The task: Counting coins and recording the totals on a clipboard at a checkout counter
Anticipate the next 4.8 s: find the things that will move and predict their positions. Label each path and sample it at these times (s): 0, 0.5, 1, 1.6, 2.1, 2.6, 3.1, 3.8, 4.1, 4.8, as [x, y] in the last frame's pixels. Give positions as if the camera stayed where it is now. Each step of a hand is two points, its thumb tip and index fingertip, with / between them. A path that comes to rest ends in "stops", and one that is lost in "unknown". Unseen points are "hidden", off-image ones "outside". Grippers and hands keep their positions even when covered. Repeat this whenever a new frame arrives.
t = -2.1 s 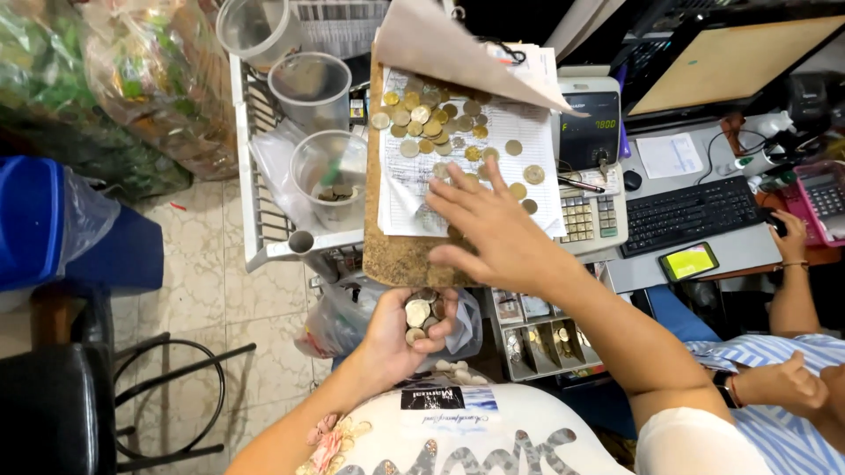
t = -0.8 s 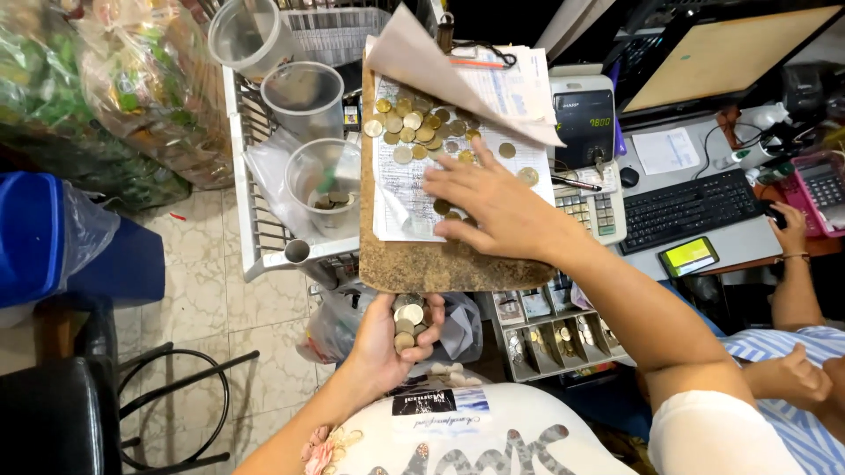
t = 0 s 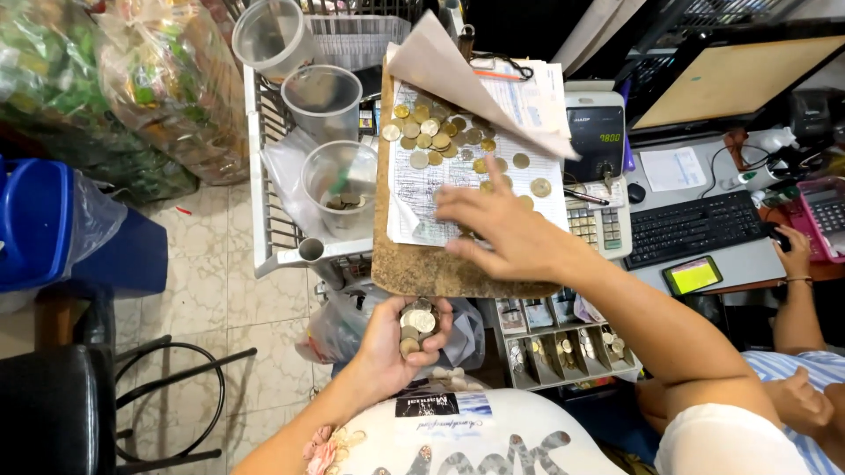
pile of mixed gold and silver coins: [449, 145] [449, 140] [471, 164] [458, 159] [458, 144] [456, 129] [462, 163] [458, 168] [454, 136] [451, 155]
right hand: [445, 248]/[430, 219] [424, 197]/[405, 155] [457, 308]/[427, 302] [459, 185]/[455, 148] [451, 259]/[425, 248] [438, 202]/[412, 166] [468, 170]/[457, 135] [428, 194]/[418, 133] [440, 242]/[409, 194] [427, 315]/[399, 263]

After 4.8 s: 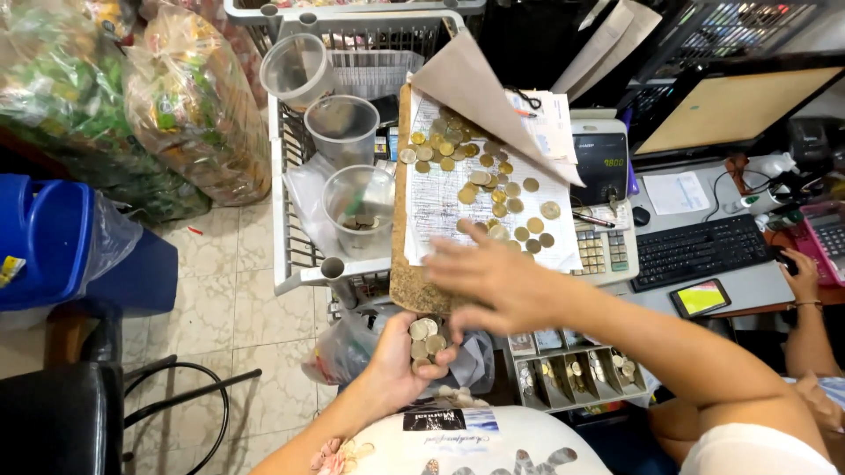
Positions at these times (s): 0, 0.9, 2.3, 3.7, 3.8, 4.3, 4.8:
orange pen with black cap: [524, 112] [524, 112] [524, 112] [524, 112] [524, 112] [534, 48] [541, 83]
top paper sheets of the clipboard: [491, 103] [491, 103] [491, 103] [491, 103] [491, 103] [481, 121] [473, 119]
clear plastic cup: [343, 129] [343, 129] [309, 111] [342, 123] stops
handful of silver coins: [426, 340] [425, 335] [162, 296] hidden hidden hidden hidden
left hand: [430, 313]/[451, 322] [430, 307]/[453, 319] [143, 248]/[157, 264] [346, 163]/[355, 176] [377, 153]/[381, 123] [430, 158]/[432, 164] [444, 173]/[461, 156]
right hand: [446, 327]/[417, 278] [453, 272]/[432, 244] [312, 126]/[315, 113] [490, 23]/[487, 18] [504, 86]/[511, 85] [519, 74]/[527, 80] [490, 87]/[495, 82]

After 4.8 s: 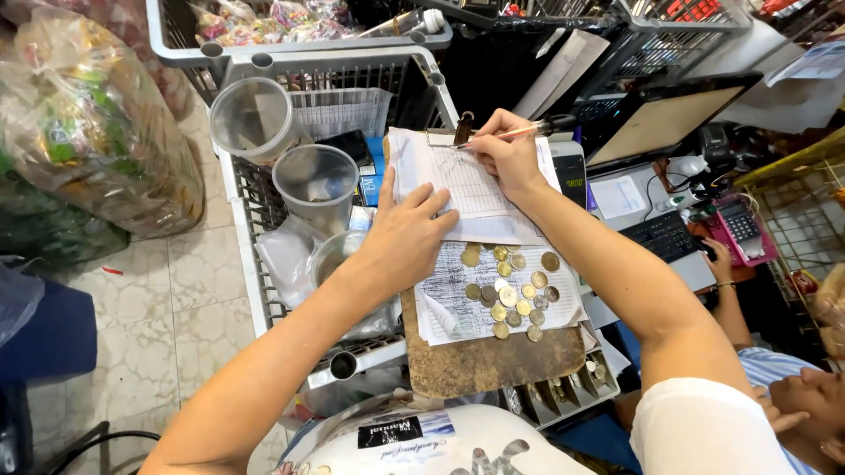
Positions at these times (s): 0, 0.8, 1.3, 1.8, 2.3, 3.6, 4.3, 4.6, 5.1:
orange pen with black cap: [518, 132] [501, 147] [556, 100] [489, 147] [504, 164] stops
top paper sheets of the clipboard: [465, 185] [465, 185] [508, 155] [483, 190] [475, 178] [510, 192] stops
pile of mixed gold and silver coins: [512, 285] [512, 285] [512, 285] [512, 285] [512, 285] [543, 287] [541, 304] [571, 330] [535, 298]
left hand: [437, 239]/[453, 219] [434, 241]/[452, 217] [429, 139]/[457, 148] [426, 231]/[438, 229] [437, 211]/[427, 203] [511, 279]/[490, 213] [505, 313]/[503, 299] [506, 226]/[517, 246] [490, 235]/[505, 218]
right hand: [472, 141]/[477, 136] [453, 164]/[455, 159] [559, 107]/[565, 153] [502, 150]/[516, 161] [499, 232]/[508, 222] [564, 293]/[555, 274] [538, 285]/[549, 282] [534, 270]/[555, 262] [532, 266]/[524, 264]

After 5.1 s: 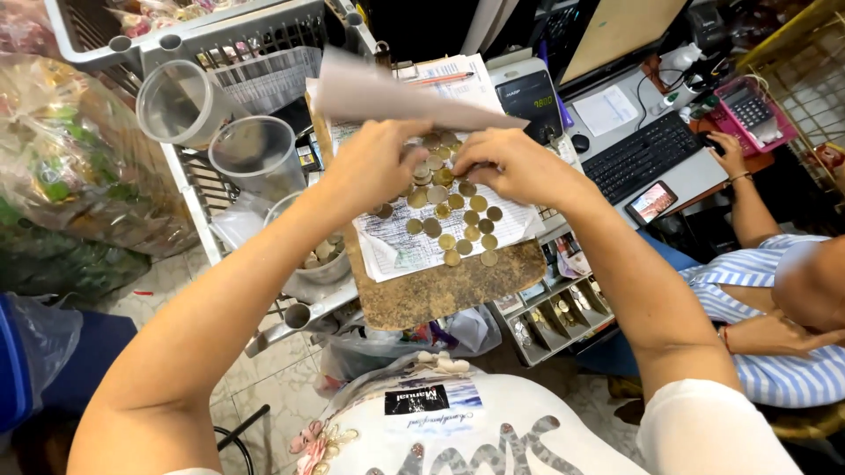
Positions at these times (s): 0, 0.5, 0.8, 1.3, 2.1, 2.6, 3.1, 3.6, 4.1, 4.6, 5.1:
top paper sheets of the clipboard: [409, 95] [399, 65] [392, 61] [385, 70] [366, 24] [372, 30] [385, 37] [418, 27] [418, 35] [416, 38] [417, 50]
pile of mixed gold and silver coins: [446, 195] [423, 184] [423, 185] [415, 195] [412, 191] [407, 189] [408, 185] [420, 188] [411, 190] [405, 174] [417, 182]
left hand: [419, 154]/[433, 134] [398, 116]/[411, 107] [398, 95]/[414, 102] [397, 101]/[409, 119] [382, 66]/[395, 56] [379, 68]/[394, 65] [384, 63]/[399, 72] [359, 80]/[342, 78] [360, 84]/[348, 79] [367, 95]/[354, 74] [370, 102]/[355, 79]
right hand: [469, 177]/[459, 176] [475, 202]/[463, 194] [476, 202]/[474, 189] [421, 178]/[412, 180] [410, 185]/[411, 162] [419, 182]/[410, 158] [410, 129]/[401, 119] [405, 116]/[376, 96] [423, 184]/[401, 159] [462, 255]/[434, 234] [454, 197]/[430, 173]

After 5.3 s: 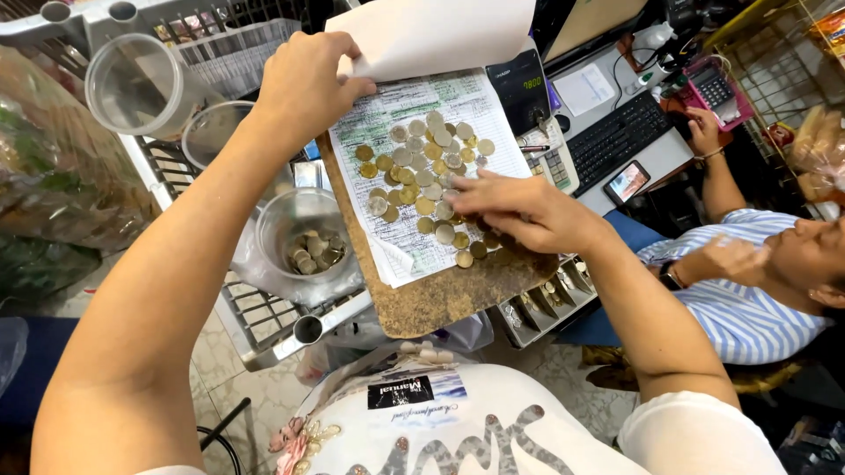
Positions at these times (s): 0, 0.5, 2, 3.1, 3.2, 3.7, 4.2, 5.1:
orange pen with black cap: hidden [409, 53] [448, 56] [423, 84] [429, 87] [460, 14] [449, 39] [450, 45]
top paper sheets of the clipboard: [433, 32] [409, 97] [392, 106] [376, 100] [376, 100] [399, 115] stops
clear plastic cup: [216, 133] [216, 133] [216, 133] [266, 159] [265, 164] [255, 163] stops
clear plastic tub with label: [143, 87] [143, 87] [153, 120] [159, 91] stops
pile of mixed gold and silver coins: [428, 177] [446, 205] stops
left hand: [371, 91]/[354, 65] [242, 78]/[258, 82] [178, 177]/[185, 169] [273, 194]/[272, 153] [279, 153]/[272, 130] [388, 146]/[383, 134] stops
right hand: [485, 214]/[451, 207] [527, 118]/[512, 105] [445, 96]/[447, 85] [417, 103]/[417, 111] [423, 100]/[421, 108] [423, 30]/[423, 22] [407, 57]/[413, 54] [409, 60]/[414, 60]

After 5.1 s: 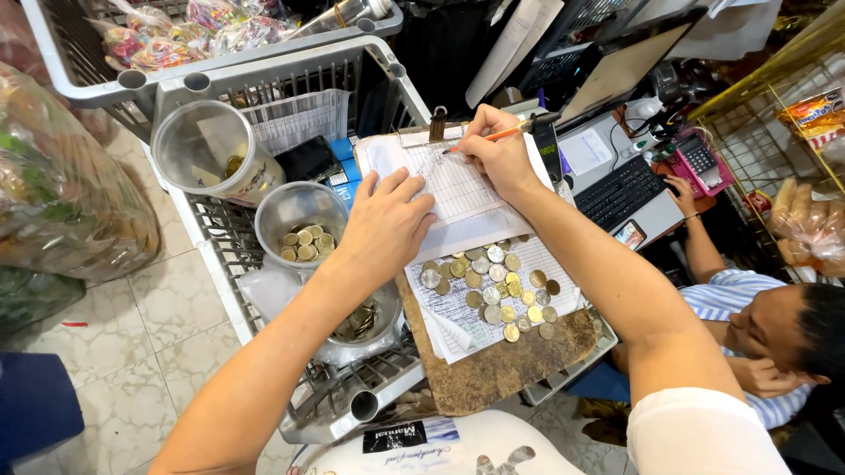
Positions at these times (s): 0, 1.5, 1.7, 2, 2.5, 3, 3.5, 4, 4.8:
orange pen with black cap: [502, 135] [507, 132] [485, 170] [508, 191] stops
top paper sheets of the clipboard: [449, 190] [459, 185] [454, 187] [483, 186] stops
left hand: [434, 218]/[429, 208] [433, 227]/[423, 222] [441, 248]/[437, 233] [532, 404]/[536, 402] [565, 378]/[566, 427] [533, 373]/[561, 379] [534, 381]/[556, 393] [523, 385]/[547, 396] [509, 384]/[541, 392]
right hand: [460, 143]/[465, 143] [473, 151]/[485, 157] [490, 193]/[502, 186] [566, 319]/[561, 289] [603, 461]/[576, 418] [604, 460]/[572, 395] [599, 463]/[566, 392] outside/[559, 422] [581, 443]/[545, 388]

